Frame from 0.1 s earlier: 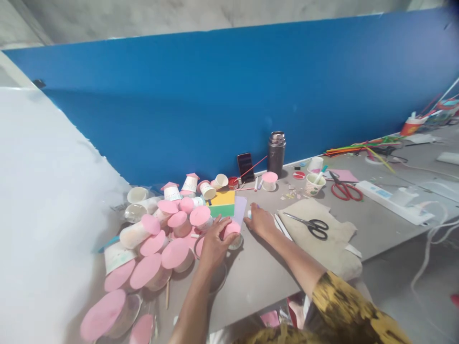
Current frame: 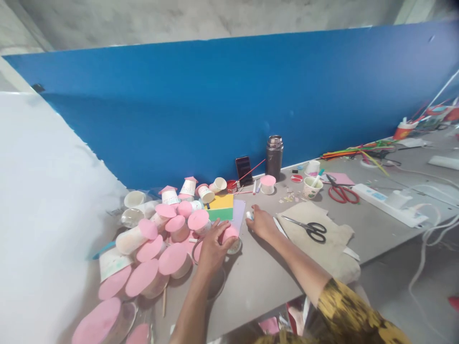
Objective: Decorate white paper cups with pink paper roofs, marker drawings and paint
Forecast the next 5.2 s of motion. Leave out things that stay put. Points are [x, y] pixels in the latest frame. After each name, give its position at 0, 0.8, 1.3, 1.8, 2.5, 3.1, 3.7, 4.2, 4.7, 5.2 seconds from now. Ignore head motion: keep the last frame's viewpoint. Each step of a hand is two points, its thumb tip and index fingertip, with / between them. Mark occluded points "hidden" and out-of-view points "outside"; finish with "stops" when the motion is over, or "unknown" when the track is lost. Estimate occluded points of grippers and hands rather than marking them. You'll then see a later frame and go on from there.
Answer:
white glue stick: [249, 216] [264, 198] stops
left hand: [232, 235]/[231, 224] [233, 235]/[231, 225] [234, 235]/[232, 224] [233, 236]/[230, 221] [233, 238]/[227, 221] [227, 239]/[226, 227] [229, 239]/[221, 222] [236, 243]/[219, 217] [236, 244]/[222, 217] [236, 242]/[223, 218]
right hand: [248, 217]/[252, 206] [261, 203]/[264, 202] [244, 224]/[241, 225] [233, 229]/[231, 226] [238, 226]/[234, 223] [236, 234]/[233, 228] [232, 234]/[230, 224] [245, 232]/[245, 223] [235, 238]/[235, 225] [232, 237]/[232, 229]

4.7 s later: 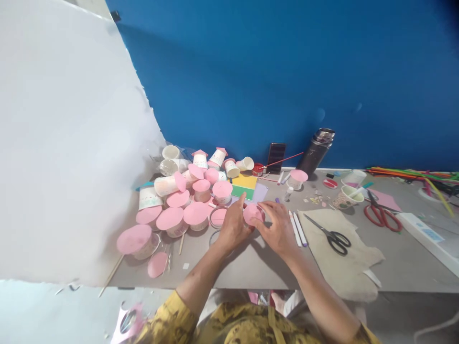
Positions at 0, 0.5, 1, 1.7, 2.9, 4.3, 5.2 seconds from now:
left hand: [252, 222]/[246, 193] [253, 219]/[245, 195] [253, 223]/[245, 196] [253, 222]/[249, 199] [252, 221]/[254, 208] [251, 221]/[252, 201] [250, 222]/[252, 202]
right hand: [254, 216]/[256, 204] [251, 214]/[251, 207] [252, 198]/[252, 202] [249, 201]/[250, 204] [259, 213]/[258, 199] [252, 215]/[252, 205] [252, 216]/[254, 202]

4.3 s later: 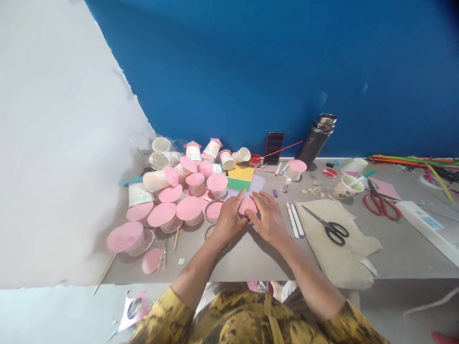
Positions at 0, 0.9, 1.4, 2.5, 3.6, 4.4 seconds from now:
left hand: [247, 214]/[248, 194] [246, 216]/[248, 195] [241, 204]/[241, 192] [244, 207]/[247, 198] [243, 205]/[244, 197] [242, 219]/[242, 201]

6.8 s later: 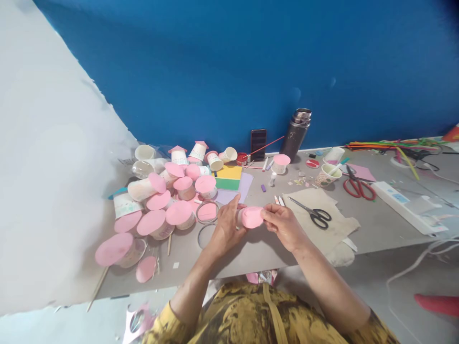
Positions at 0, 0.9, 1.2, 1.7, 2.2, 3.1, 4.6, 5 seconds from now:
pink paper cone roof: [252, 217] [241, 222] [242, 228] [243, 231] [241, 223] [234, 210] stops
left hand: [246, 224]/[240, 194] [239, 225]/[242, 222] [237, 220]/[236, 228] [243, 222]/[241, 227] [233, 219]/[238, 223] [226, 211]/[222, 208] [232, 213]/[224, 197] [231, 215]/[227, 200]
right hand: [259, 211]/[263, 217] [254, 218]/[259, 224] [253, 225]/[257, 228] [252, 223]/[254, 230] [248, 224]/[252, 229] [239, 203]/[240, 201] [242, 210]/[238, 205] [242, 212]/[236, 206]

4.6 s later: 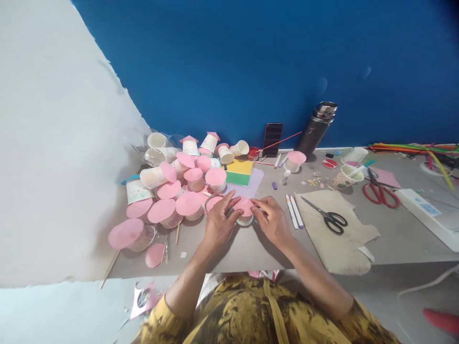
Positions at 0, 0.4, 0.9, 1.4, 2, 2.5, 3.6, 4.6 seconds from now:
left hand: [242, 209]/[235, 191] [241, 210]/[238, 195] [243, 218]/[230, 191] [242, 212]/[238, 192] [244, 211]/[241, 194] [239, 215]/[238, 201] [235, 213]/[243, 215] [247, 207]/[247, 192]
right hand: [253, 207]/[248, 201] [253, 208]/[247, 201] [284, 222]/[280, 215] [270, 219]/[266, 214] [254, 197]/[252, 195] [253, 218]/[254, 210] [242, 215]/[244, 205] [243, 214]/[243, 204]

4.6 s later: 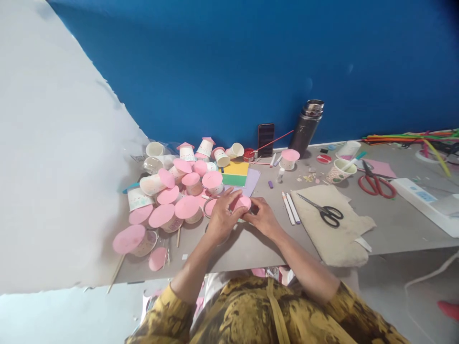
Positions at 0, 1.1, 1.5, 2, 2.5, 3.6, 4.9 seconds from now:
pink paper cone roof: [242, 204] [240, 204] [240, 205] [242, 207] [241, 208] [239, 202] [233, 160]
white paper cup: [242, 217] [244, 216] [244, 216] [244, 218] [243, 220] [244, 213] [235, 169]
left hand: [244, 206]/[243, 193] [245, 207]/[242, 193] [243, 206]/[236, 189] [243, 218]/[236, 196] [244, 219]/[239, 199] [239, 212]/[228, 189] [212, 244]/[218, 231]
right hand: [241, 214]/[240, 204] [258, 215]/[243, 199] [258, 216]/[245, 199] [266, 213]/[256, 198] [259, 217]/[245, 200] [262, 210]/[265, 199] [285, 240]/[279, 238]

